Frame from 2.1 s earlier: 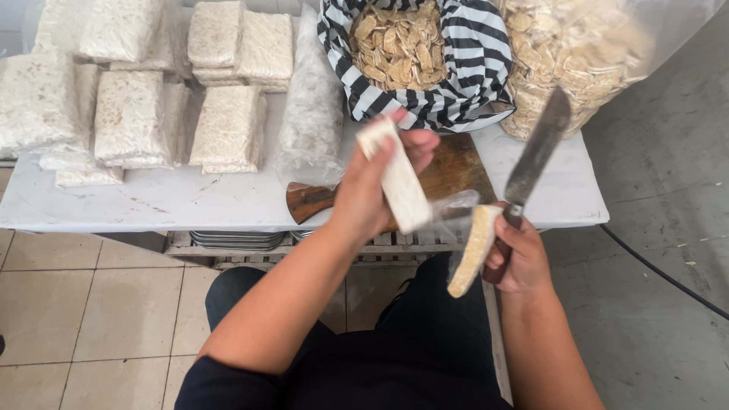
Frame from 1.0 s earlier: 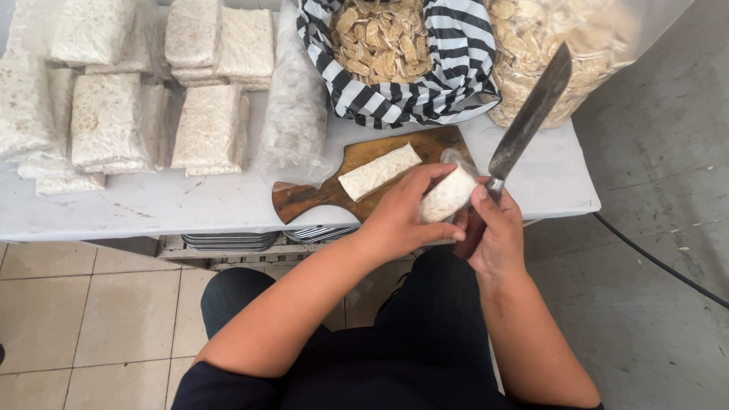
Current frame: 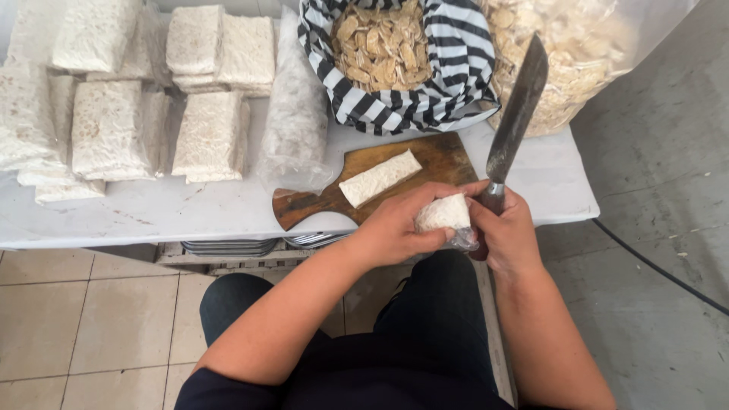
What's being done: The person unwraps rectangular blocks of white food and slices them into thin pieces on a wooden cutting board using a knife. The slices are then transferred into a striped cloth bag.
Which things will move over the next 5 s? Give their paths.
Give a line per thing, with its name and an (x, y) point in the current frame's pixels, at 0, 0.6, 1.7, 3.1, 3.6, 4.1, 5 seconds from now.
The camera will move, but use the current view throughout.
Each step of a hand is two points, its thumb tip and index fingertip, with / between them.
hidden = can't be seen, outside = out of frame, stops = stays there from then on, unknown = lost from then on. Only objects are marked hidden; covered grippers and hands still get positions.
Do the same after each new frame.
large knife with dark wooden handle: (503, 148) (506, 192) (556, 225) (334, 197) (338, 125) (326, 109) (336, 107)
white rectangular tempeh block: (444, 216) (406, 213) (406, 202) (393, 203) stops
small clear plastic wrapper: (454, 233) (434, 245) (453, 290) (287, 232) (261, 216) hidden hidden
left hand: (448, 236)/(457, 192) (414, 190)/(416, 170) (401, 242)/(381, 186) (262, 223)/(267, 201) (258, 222)/(234, 199) (267, 173)/(255, 144) (293, 160)/(296, 150)
right hand: (464, 196)/(462, 190) (463, 255)/(464, 251) (514, 278)/(509, 271) (311, 263)/(313, 240) (314, 198)/(326, 165) (321, 177)/(322, 170) (316, 169)/(321, 162)

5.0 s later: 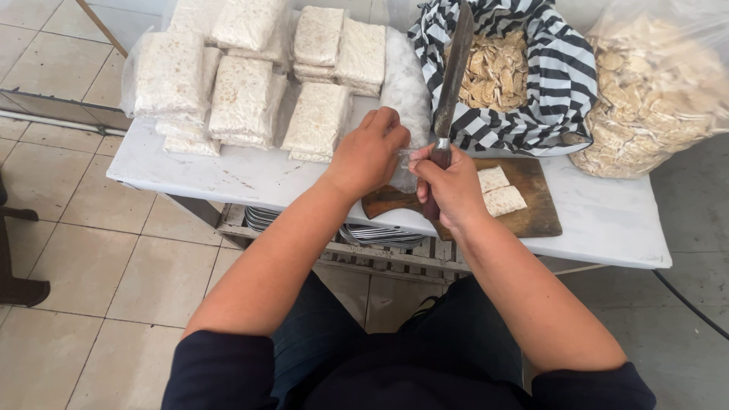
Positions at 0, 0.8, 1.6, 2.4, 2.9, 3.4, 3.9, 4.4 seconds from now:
large knife with dark wooden handle: (447, 112) (549, 242) (523, 225) (523, 224) (527, 233) (522, 229) (528, 247) (530, 230)
white rectangular tempeh block: (485, 181) (485, 181) (481, 183) (472, 180) (465, 181) stops
left hand: (394, 152)/(401, 143) (459, 222)/(462, 182) (478, 223)/(482, 166) (498, 215)/(496, 183) (499, 209)/(501, 188) stops
right hand: (414, 164)/(418, 159) (562, 281)/(565, 262) (534, 250)/(532, 246) (536, 251)/(531, 243) (545, 270)/(538, 248) (536, 263)/(527, 244) (543, 281)/(534, 266) (546, 264)/(536, 249)

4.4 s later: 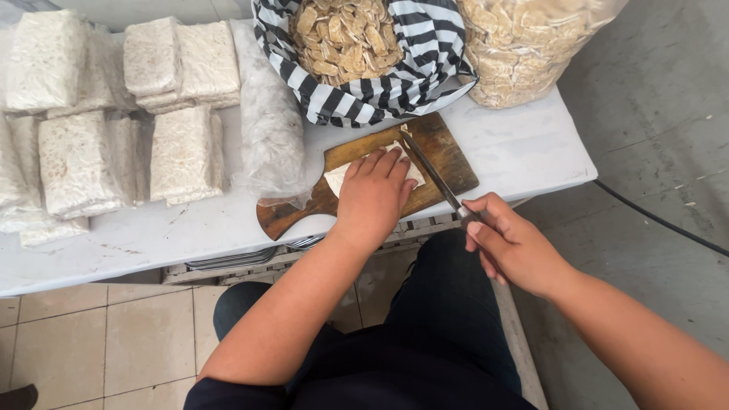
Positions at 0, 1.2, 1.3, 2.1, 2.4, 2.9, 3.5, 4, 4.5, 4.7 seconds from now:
large knife with dark wooden handle: (449, 197) (444, 202) (447, 200) (434, 196) (454, 224) (451, 210) (439, 207) (449, 200) (439, 204) (429, 195)
right hand: (473, 228)/(461, 214) (465, 228)/(454, 216) (469, 227)/(458, 212) (452, 222)/(443, 210) (477, 251)/(467, 238) (475, 239)/(463, 223) (459, 229)/(449, 218) (468, 222)/(458, 212) (462, 234)/(452, 220) (447, 221)/(439, 210)

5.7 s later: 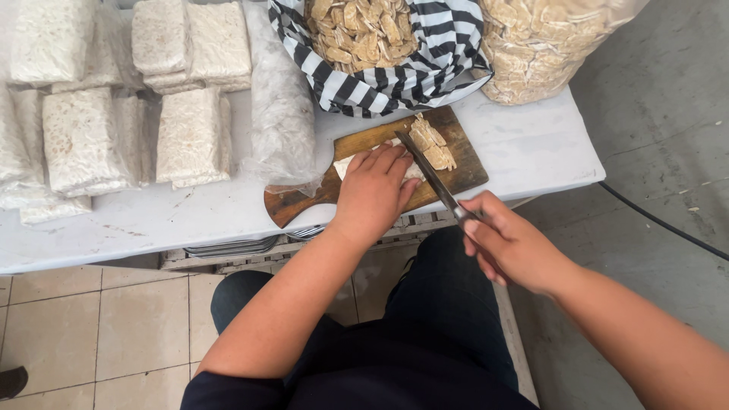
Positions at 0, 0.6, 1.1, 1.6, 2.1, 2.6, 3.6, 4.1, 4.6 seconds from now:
large knife with dark wooden handle: (445, 197) (452, 212) (451, 204) (440, 197) (444, 194) (466, 198) (461, 207) (457, 192) (441, 186)
white rectangular tempeh block: (368, 159) (370, 158) (369, 159) (367, 159) (395, 158) (400, 145) stops
right hand: (469, 225)/(458, 214) (473, 240)/(465, 230) (475, 233)/(464, 222) (458, 221)/(451, 212) (465, 217)/(457, 207) (490, 229)/(478, 217) (483, 236)/(473, 226) (482, 224)/(472, 208) (461, 211)/(452, 198)

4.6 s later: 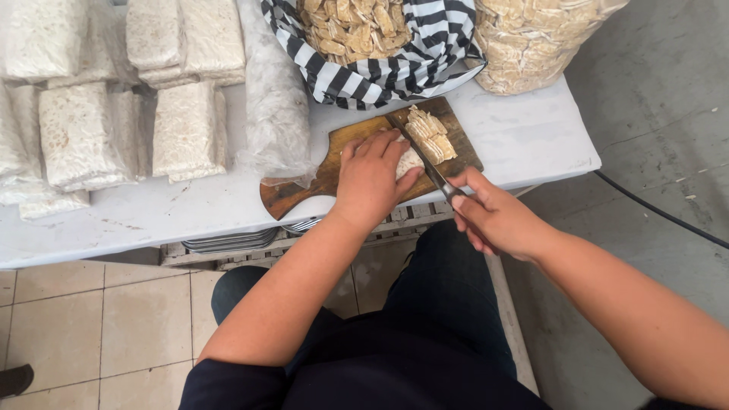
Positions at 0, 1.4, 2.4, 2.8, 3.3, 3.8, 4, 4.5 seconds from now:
large knife with dark wooden handle: (436, 179) (444, 194) (442, 191) (456, 208) (448, 189) (428, 178) (452, 207) (446, 184)
right hand: (456, 203)/(447, 191) (463, 218)/(455, 210) (464, 218)/(454, 207) (476, 232)/(467, 225) (471, 216)/(461, 203) (445, 203)/(441, 196) (476, 231)/(466, 226) (470, 211)/(460, 201)

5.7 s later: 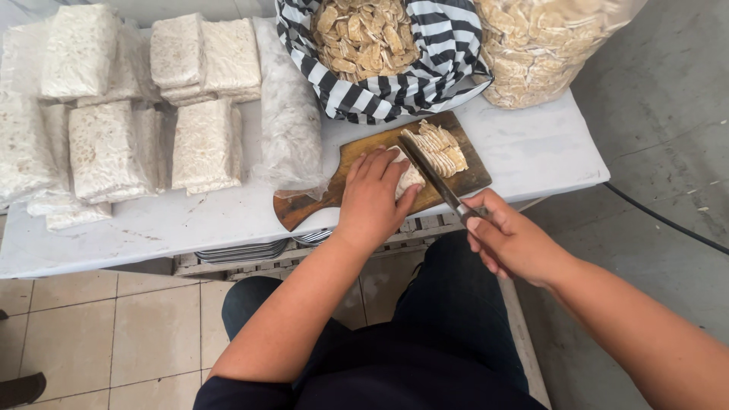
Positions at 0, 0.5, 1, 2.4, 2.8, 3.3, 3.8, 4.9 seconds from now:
large knife with dark wooden handle: (449, 197) (438, 197) (456, 220) (443, 192) (447, 209) (456, 223) (447, 200) (439, 205)
right hand: (469, 223)/(460, 213) (456, 219)/(448, 209) (481, 247)/(471, 239) (464, 218)/(457, 206) (472, 239)/(459, 225) (478, 248)/(467, 240) (466, 223)/(458, 213) (462, 234)/(454, 222)

